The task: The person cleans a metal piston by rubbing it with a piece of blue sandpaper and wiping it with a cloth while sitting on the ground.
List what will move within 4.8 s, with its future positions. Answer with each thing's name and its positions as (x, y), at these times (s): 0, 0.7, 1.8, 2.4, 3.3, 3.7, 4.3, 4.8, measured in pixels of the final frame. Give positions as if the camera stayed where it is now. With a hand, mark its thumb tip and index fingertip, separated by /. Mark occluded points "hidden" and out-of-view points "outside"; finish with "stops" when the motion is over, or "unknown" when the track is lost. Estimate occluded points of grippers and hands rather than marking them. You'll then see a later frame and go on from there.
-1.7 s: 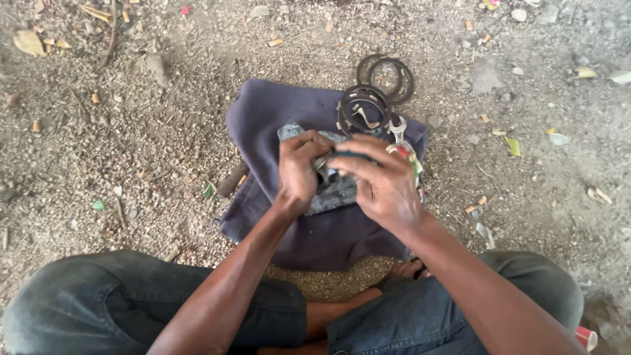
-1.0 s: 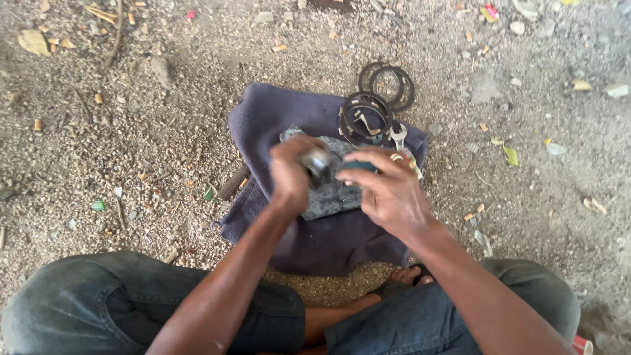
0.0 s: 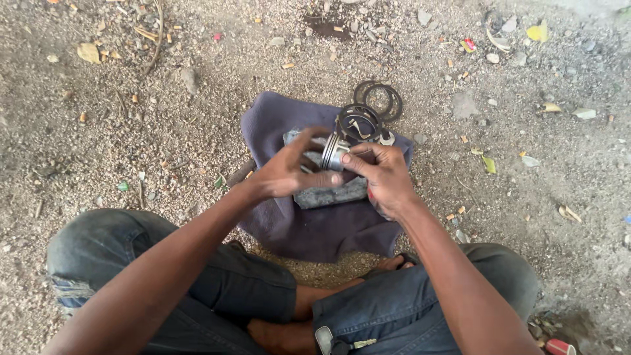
metal piston: (335, 154) (321, 162) (324, 162) (327, 163) (324, 166) (320, 165) (323, 174) (320, 173)
blue sandpaper: (355, 170) hidden (379, 130) (374, 127) (380, 130) (365, 161) (345, 180) (338, 181)
left hand: (336, 181)/(330, 135) (340, 185)/(322, 149) (329, 169)/(317, 146) (332, 177)/(326, 145) (332, 175)/(321, 146) (333, 174)/(319, 143) (345, 184)/(316, 157) (343, 184)/(318, 159)
right hand: (344, 160)/(343, 159) (356, 164)/(353, 147) (372, 151)/(357, 141) (379, 152)/(359, 142) (391, 150)/(369, 133) (360, 156)/(354, 144) (337, 171)/(355, 144) (335, 171)/(330, 176)

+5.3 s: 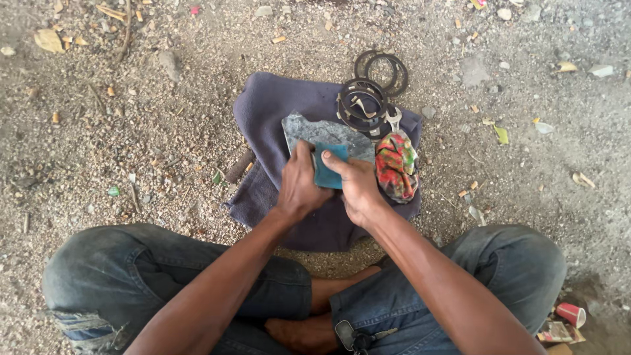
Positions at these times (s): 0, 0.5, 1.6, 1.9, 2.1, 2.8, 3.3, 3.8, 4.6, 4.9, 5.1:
metal piston: (314, 161) hidden (319, 162) (321, 161) (321, 163) (322, 167) (322, 165) (323, 167) stops
blue sandpaper: (330, 165) (326, 170) (345, 150) (347, 147) (346, 145) (341, 145) (341, 144) (342, 141) (345, 140) (341, 138) (350, 141)
left hand: (332, 177)/(310, 148) (329, 168)/(310, 148) (332, 175)/(316, 142) (332, 175)/(315, 144) (332, 171)/(316, 143) (330, 171)/(315, 146) (342, 177)/(315, 146) (346, 179)/(316, 150) (343, 176)/(322, 149) stops
right hand: (327, 157)/(323, 161) (325, 159)/(320, 165) (333, 154)/(332, 150) (327, 153)/(330, 146) (326, 155)/(332, 146) (325, 156)/(333, 146) (329, 156)/(329, 150) (329, 160)/(331, 155) (333, 159)/(332, 153) (328, 158)/(330, 154) (336, 160)/(336, 154)

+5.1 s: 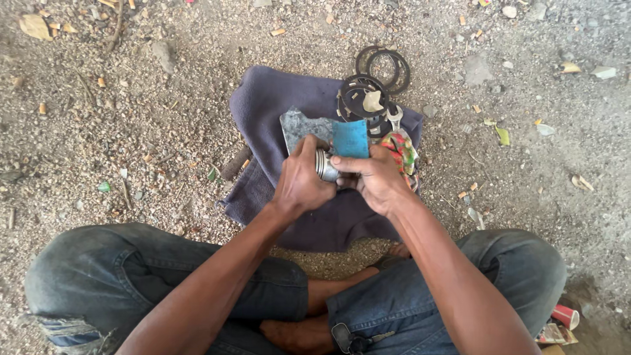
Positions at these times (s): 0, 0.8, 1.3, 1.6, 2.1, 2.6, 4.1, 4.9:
blue sandpaper: (350, 140) (342, 140) (361, 139) (358, 139) (347, 131) (339, 131) (338, 135) (333, 144)
left hand: (341, 176)/(324, 144) (342, 175)/(321, 145) (339, 177)/(324, 140) (345, 181)/(324, 144) (341, 182)/(323, 146) (344, 180)/(322, 147) (347, 184)/(326, 151) (336, 196)/(330, 163)
right hand: (335, 159)/(335, 153) (330, 158)/(333, 152) (347, 146)/(344, 142) (340, 150)/(339, 147) (334, 146)/(334, 143) (332, 149)/(333, 138) (329, 154)/(335, 123) (323, 166)/(335, 121)

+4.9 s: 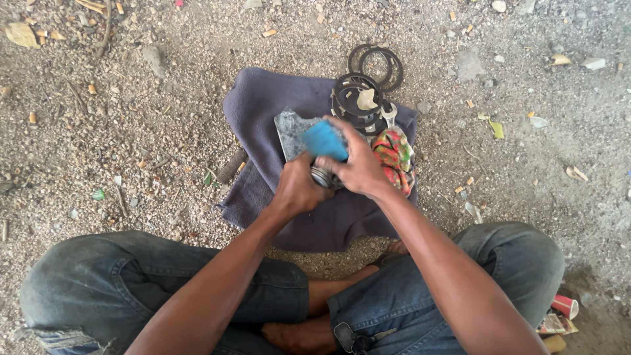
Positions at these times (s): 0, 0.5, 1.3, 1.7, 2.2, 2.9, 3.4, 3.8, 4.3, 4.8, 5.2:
blue sandpaper: (324, 142) (323, 144) (318, 139) (324, 140) (325, 143) (322, 140) (323, 140) (319, 155) (317, 151) (317, 150) (321, 146)
left hand: (330, 194)/(323, 162) (332, 188)/(320, 163) (332, 188)/(321, 162) (331, 190)/(319, 165) (331, 190)/(322, 160) (330, 188)/(317, 163) (332, 188)/(322, 164) (334, 191)/(335, 159) (331, 193)/(323, 171) (331, 191)/(322, 168) (332, 189)/(313, 168)
right hand: (316, 165)/(326, 119) (316, 164)/(329, 112) (311, 160)/(333, 112) (320, 160)/(319, 149) (322, 161)/(323, 151) (321, 158)/(321, 153) (319, 160)/(320, 157) (319, 163)/(318, 158) (319, 160)/(318, 151) (317, 160)/(317, 155) (320, 159)/(321, 158)

